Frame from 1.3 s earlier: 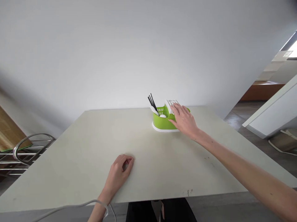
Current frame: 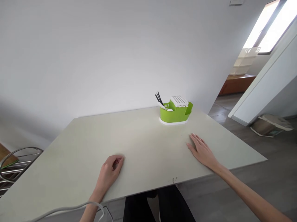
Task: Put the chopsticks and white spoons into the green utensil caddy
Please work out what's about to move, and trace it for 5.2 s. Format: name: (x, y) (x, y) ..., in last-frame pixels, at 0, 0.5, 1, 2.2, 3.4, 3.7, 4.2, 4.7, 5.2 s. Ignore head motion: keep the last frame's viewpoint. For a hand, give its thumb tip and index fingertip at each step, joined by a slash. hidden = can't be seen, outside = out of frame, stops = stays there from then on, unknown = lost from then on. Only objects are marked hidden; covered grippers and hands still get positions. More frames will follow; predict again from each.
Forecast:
left hand: (123, 159)/(123, 161) (123, 161)/(122, 161) (123, 166)/(123, 166) (123, 169)/(122, 169) stops
right hand: (188, 144)/(189, 135) (188, 145)/(187, 137) (190, 149)/(188, 140) (192, 150)/(189, 141) (193, 150)/(189, 142) (193, 150)/(189, 142) (193, 150)/(190, 142) (193, 151)/(190, 142) (191, 147)/(190, 137)

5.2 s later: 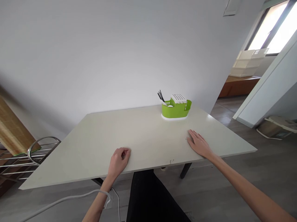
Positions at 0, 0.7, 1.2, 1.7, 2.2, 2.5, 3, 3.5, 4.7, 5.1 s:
green utensil caddy: (175, 109) (175, 110) (172, 111) (163, 114) (154, 119) (150, 122) stops
bunch of black chopsticks: (161, 97) (161, 97) (158, 99) (148, 102) (138, 108) (132, 111) (134, 109) (135, 107) (93, 141) (93, 140)
white spoon: hidden hidden hidden (148, 107) (138, 113) (133, 117) stops
white spoon: (170, 106) (170, 107) (165, 108) (155, 111) (146, 117) (141, 121) stops
left hand: (130, 151)/(130, 153) (129, 152)/(129, 155) (129, 151)/(129, 153) (130, 151)/(129, 153) (129, 152)/(129, 154) (126, 145)/(127, 147) (132, 104)/(130, 109) (133, 99)/(133, 103) (99, 131)/(98, 134) (102, 133)/(103, 132)
right hand: (188, 138)/(188, 131) (180, 117)/(184, 109) (176, 124)/(179, 113) (166, 130)/(170, 115) (161, 135)/(163, 120) (158, 138)/(159, 123) (168, 135)/(168, 121) (176, 137)/(175, 127) (176, 138)/(176, 132) (176, 138)/(175, 132)

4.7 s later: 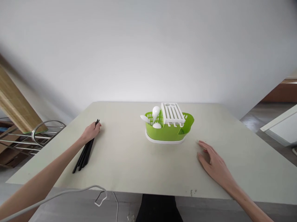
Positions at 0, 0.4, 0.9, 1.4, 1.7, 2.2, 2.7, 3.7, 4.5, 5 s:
bunch of black chopsticks: (87, 148) (87, 147) (97, 148) stops
white spoon: (146, 120) (146, 120) (146, 120) hidden hidden hidden (131, 109) (93, 150) (102, 141) (102, 141)
white spoon: (157, 126) (157, 126) (157, 126) (157, 126) (157, 126) (157, 126) (157, 126) (157, 126) (153, 115) (122, 115)
left hand: (102, 124)/(101, 128) (105, 126)/(107, 124) (113, 124)/(114, 118) (162, 128)/(163, 120) (159, 112)/(160, 113) (161, 103)/(154, 107) (123, 77)/(124, 90) (121, 131)/(116, 134) (152, 107)/(152, 111) (117, 100)/(114, 103)
right hand: (200, 153)/(199, 143) (199, 153)/(198, 143) (198, 153)/(196, 144) (200, 152)/(197, 142) (200, 152)/(196, 142) (200, 152)/(196, 142) (200, 153)/(196, 144) (199, 154)/(196, 145) (200, 154)/(196, 148) (200, 154)/(196, 149)

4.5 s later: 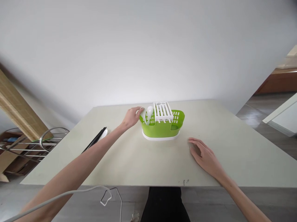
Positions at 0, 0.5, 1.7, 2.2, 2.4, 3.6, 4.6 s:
white spoon: (144, 115) (116, 117) (107, 145) stops
white spoon: (150, 113) (150, 113) (150, 113) (150, 113) (149, 113) (118, 141) (114, 142)
left hand: (144, 108)/(146, 111) (111, 104)/(110, 107) (114, 130)/(117, 127) (149, 115)/(144, 116) (151, 117)/(146, 117) (120, 136)/(116, 141) (148, 122)/(146, 116)

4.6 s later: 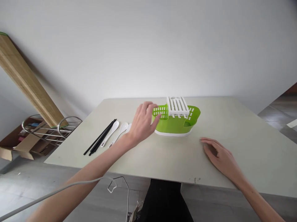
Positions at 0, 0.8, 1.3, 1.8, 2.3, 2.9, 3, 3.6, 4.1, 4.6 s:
green utensil caddy: (175, 120) (145, 108) (124, 105) (122, 105) stops
left hand: (161, 115)/(159, 108) (136, 99)/(139, 94) (115, 97)/(117, 91) (148, 146)/(152, 136) stops

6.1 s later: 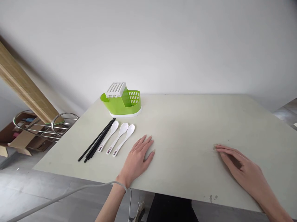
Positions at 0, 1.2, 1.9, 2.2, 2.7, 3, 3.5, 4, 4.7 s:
bunch of black chopsticks: (97, 140) (97, 140) (96, 142) (96, 142) (95, 137) (95, 134) (96, 130) (153, 131) (162, 137)
left hand: (153, 153)/(155, 141) (108, 108)/(104, 99) (102, 141)/(97, 137) (97, 146)/(95, 142) (92, 144)/(94, 140) (93, 141)/(94, 140) (99, 133)/(96, 138) (151, 134)/(147, 136) (160, 142)/(155, 143)

